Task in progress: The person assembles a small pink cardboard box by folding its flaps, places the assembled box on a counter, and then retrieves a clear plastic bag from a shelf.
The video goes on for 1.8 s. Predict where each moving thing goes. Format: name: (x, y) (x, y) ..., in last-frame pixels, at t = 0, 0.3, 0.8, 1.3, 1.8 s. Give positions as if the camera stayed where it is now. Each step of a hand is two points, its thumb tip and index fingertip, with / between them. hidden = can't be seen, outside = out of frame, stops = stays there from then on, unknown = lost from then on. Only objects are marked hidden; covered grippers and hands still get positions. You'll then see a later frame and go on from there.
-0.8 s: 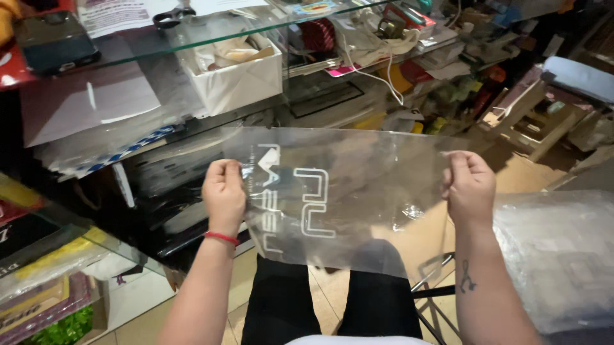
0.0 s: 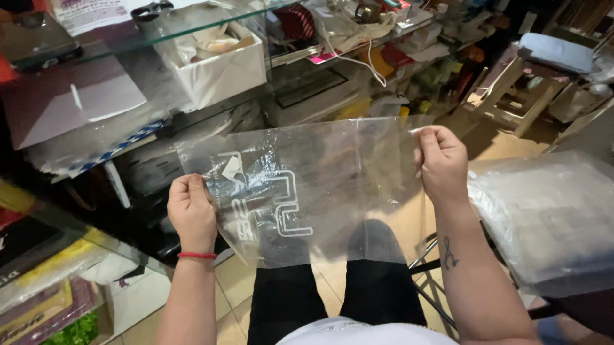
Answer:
clear plastic bag with white logo: (312, 192) (301, 186) (324, 112) (344, 40) outside
left hand: (192, 175)/(202, 180) (175, 183)/(188, 188) (238, 134)/(250, 129) (243, 2)/(264, 32) outside
right hand: (425, 127)/(414, 133) (409, 113)/(400, 121) (409, 23)/(401, 34) outside/(431, 1) outside

